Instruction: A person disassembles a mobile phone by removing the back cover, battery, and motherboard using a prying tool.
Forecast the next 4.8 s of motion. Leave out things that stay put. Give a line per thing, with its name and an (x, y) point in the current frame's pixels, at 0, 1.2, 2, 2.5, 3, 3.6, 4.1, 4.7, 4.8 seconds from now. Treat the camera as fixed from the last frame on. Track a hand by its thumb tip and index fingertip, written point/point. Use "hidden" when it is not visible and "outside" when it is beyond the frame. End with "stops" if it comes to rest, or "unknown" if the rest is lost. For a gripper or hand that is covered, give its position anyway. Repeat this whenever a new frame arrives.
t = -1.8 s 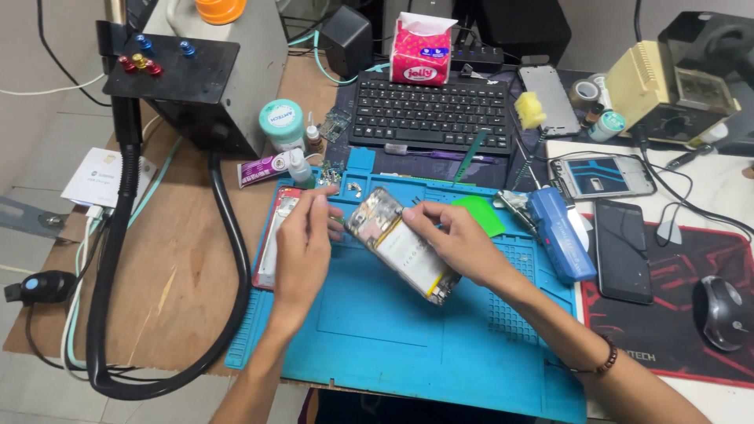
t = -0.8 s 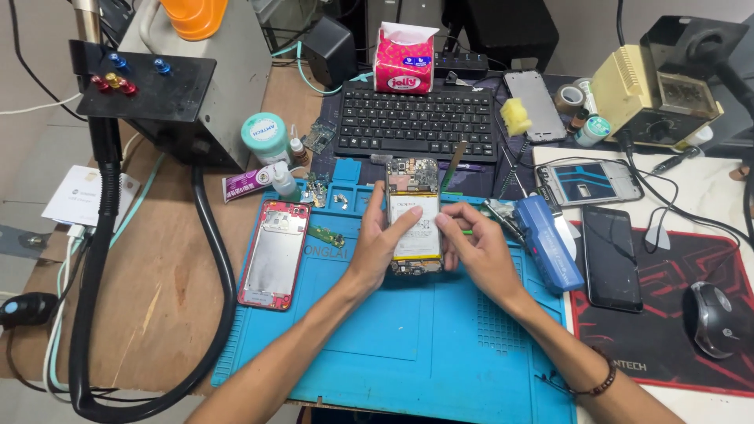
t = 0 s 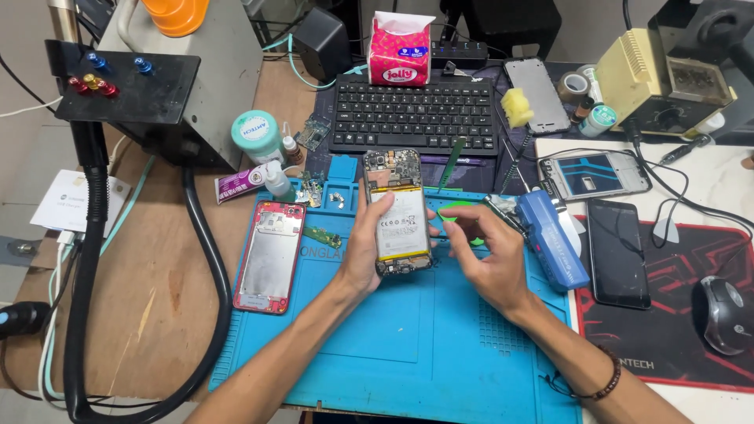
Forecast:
opened phone chassis: (397, 212) (395, 217) (399, 217) (412, 227) (421, 236) (422, 235) (411, 226) (394, 212) (393, 213)
silver phone battery with yellow edges: (401, 224) (399, 226) (404, 227) (412, 240) (418, 250) (419, 249) (418, 246) (446, 216) (444, 216)
small black charging circuit board: (404, 265) (399, 271) (399, 274) (401, 285) (406, 292) (401, 288) (399, 282) (397, 266) (394, 267)
left hand: (393, 197)/(395, 171) (375, 203)/(392, 182) (377, 195)/(391, 171) (397, 209)/(422, 185) (406, 218)/(439, 200) (406, 217)/(441, 201) (397, 203)/(423, 182) (380, 192)/(367, 175) (384, 193)/(365, 176)
right hand: (447, 224)/(440, 212) (416, 257)/(409, 254) (413, 273)/(410, 277) (442, 236)/(447, 222) (457, 221)/(451, 210) (463, 221)/(458, 223) (448, 236)/(463, 201) (467, 213)/(466, 198) (464, 214)/(461, 199)

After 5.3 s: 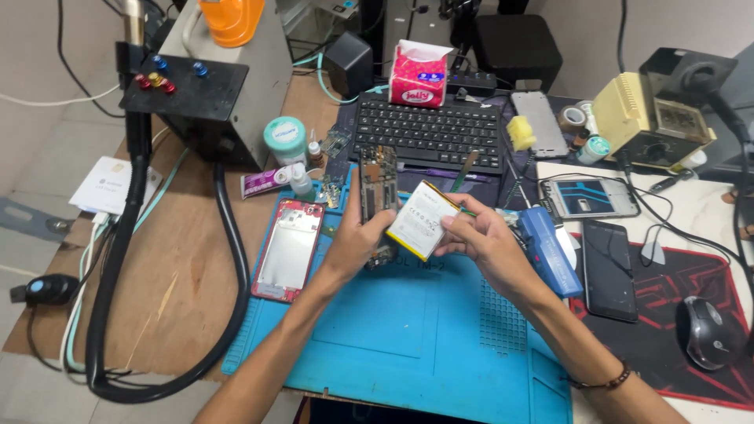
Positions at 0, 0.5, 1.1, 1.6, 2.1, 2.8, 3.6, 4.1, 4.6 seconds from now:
opened phone chassis: (378, 205) (252, 239) (252, 243) (242, 242) (234, 242) (248, 240) (381, 214) (417, 216) (418, 224)
silver phone battery with yellow edges: (423, 220) (313, 249) (289, 253) (285, 254) (290, 246) (287, 260) (291, 254) stops
small black charging circuit board: (382, 257) hidden hidden hidden hidden hidden (381, 266) (413, 266) (412, 273)
left hand: (393, 214)/(365, 161) (266, 253)/(277, 231) (264, 254)/(273, 232) (254, 256)/(259, 216) (243, 256)/(249, 219) (259, 254)/(264, 217) (410, 208)/(404, 201) (390, 169)/(458, 187) (386, 189)/(456, 212)
right hand: (439, 220)/(432, 198) (326, 238)/(324, 219) (302, 241)/(304, 227) (304, 245)/(297, 231) (278, 222)/(282, 205) (289, 233)/(281, 223) (416, 217)/(406, 211) (451, 222)/(447, 216) (450, 225)/(443, 218)

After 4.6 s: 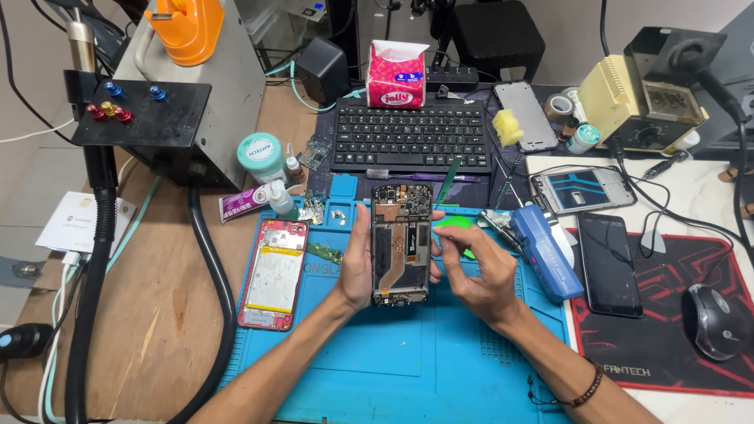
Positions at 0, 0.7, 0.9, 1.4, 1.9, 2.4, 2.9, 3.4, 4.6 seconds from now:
opened phone chassis: (402, 244) (380, 227) (375, 223) (386, 233) (382, 230) (380, 229) (381, 227) (380, 231) (373, 227)
small black charging circuit board: (399, 298) (396, 278) (395, 272) (394, 285) (390, 282) (389, 281) stops
left hand: (364, 210)/(442, 227) (336, 194)/(406, 183) (331, 194)/(397, 178) (344, 198)/(417, 226) (343, 196)/(416, 222) (336, 195)/(414, 218) (340, 193)/(416, 219) (344, 200)/(407, 220) (330, 195)/(409, 214)
right hand: (438, 238)/(430, 232) (425, 244)/(415, 242) (418, 255)/(411, 252) (404, 266)/(401, 267) (404, 272)/(403, 268) (396, 284)/(398, 278) (396, 283)/(399, 277) (397, 277)/(394, 273) (404, 280)/(401, 276)

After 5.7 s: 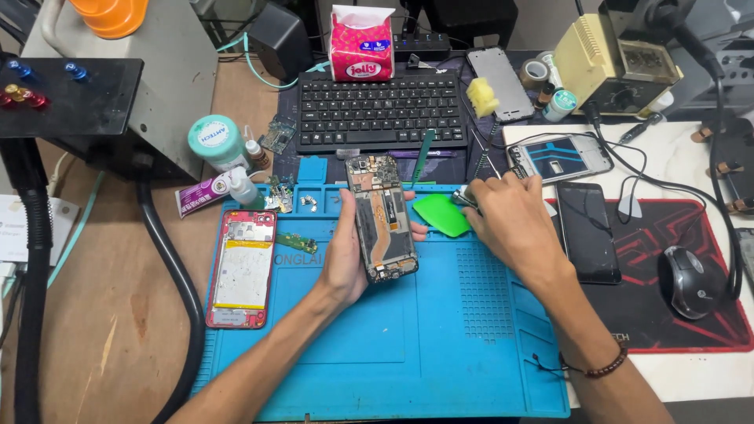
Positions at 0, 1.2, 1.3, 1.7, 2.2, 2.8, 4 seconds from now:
opened phone chassis: (382, 218) (322, 186) (324, 187) (328, 190) (340, 190) (343, 192) (334, 189)
black precision screwdriver: (469, 203) (402, 245) (402, 252) (402, 256) (405, 258) (403, 265) (396, 260)
small black charging circuit board: (392, 271) (344, 237) (347, 238) stops
left hand: (344, 190)/(414, 193) (283, 175)/(348, 172) (285, 178)/(350, 174) (289, 180)/(353, 179) (314, 193)/(346, 163) (321, 200)/(345, 163) (304, 194)/(339, 167)
right hand: (469, 213)/(474, 200) (393, 257)/(391, 242) (391, 262)/(390, 243) (388, 264)/(385, 247) (395, 254)/(398, 265) (391, 272)/(396, 255) (385, 268)/(379, 253)

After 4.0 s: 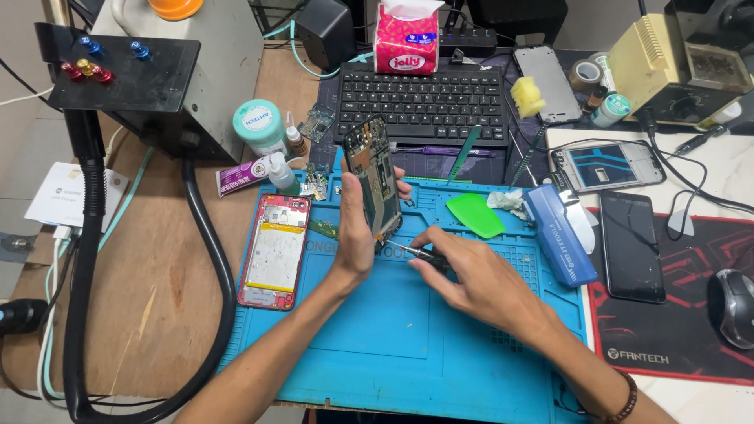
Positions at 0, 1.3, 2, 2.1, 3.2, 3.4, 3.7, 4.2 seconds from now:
opened phone chassis: (373, 181) (327, 163) (321, 164) (324, 164) (388, 199) (390, 201) (401, 205) (404, 206)
black precision screwdriver: (431, 258) (455, 258) (445, 242) (445, 239) hidden hidden hidden hidden
small black charging circuit board: (388, 232) (358, 215) (357, 215) (359, 215) (398, 253) (399, 255) (405, 260) (408, 265)
left hand: (345, 184)/(380, 160) (289, 163)/(346, 143) (281, 164)/(333, 135) (283, 162)/(339, 138) (350, 175)/(422, 192) (353, 176)/(423, 194) (368, 182)/(433, 203) (370, 186)/(436, 203)
right hand: (418, 265)/(413, 250) (451, 252)/(427, 241) (438, 251)/(437, 232) (441, 250)/(441, 229) (412, 258)/(407, 251) (411, 259)/(408, 255) (413, 266)/(416, 260) (416, 273)/(422, 267)

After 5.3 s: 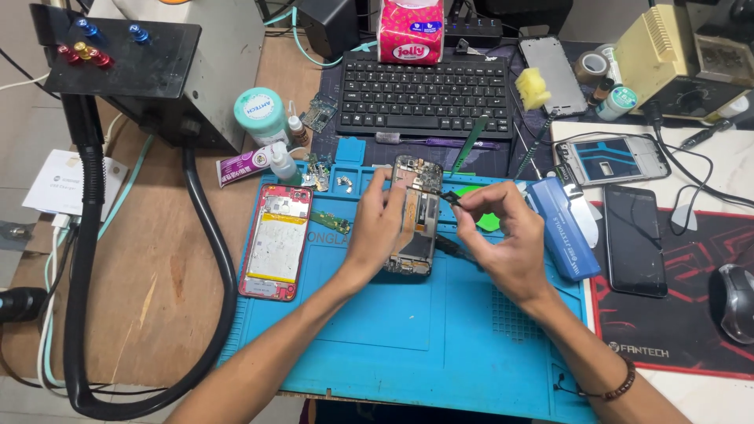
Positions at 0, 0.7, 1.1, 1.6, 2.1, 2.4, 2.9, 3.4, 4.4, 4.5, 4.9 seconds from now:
opened phone chassis: (413, 217) (404, 232) stops
small black charging circuit board: (451, 199) (419, 211) (416, 213) (413, 216) (413, 215) (415, 214) (439, 195) (465, 216) (454, 212) (456, 196) (456, 197)
small spare circuit board: (316, 174) (316, 174) (316, 174) (318, 172) (321, 169) (322, 168) (381, 143) (464, 240) (443, 207) (423, 188) (435, 203)
left hand: (398, 187)/(411, 184) (394, 184)/(391, 189) (312, 173)/(321, 158) (310, 179)/(311, 158) (313, 179)/(307, 148) (318, 178)/(321, 161) (374, 163)/(387, 165) (445, 244)/(454, 270) (429, 218)/(442, 213) (419, 198)/(423, 194) (432, 207)/(426, 206)
right hand: (459, 211)/(466, 205) (431, 224)/(431, 213) (430, 227)/(426, 220) (430, 229)/(423, 222) (429, 227)/(422, 219) (432, 227)/(426, 219) (450, 212)/(449, 181) (485, 213)/(473, 217) (473, 214)/(460, 225) (476, 207)/(464, 205) (464, 211)/(460, 173)

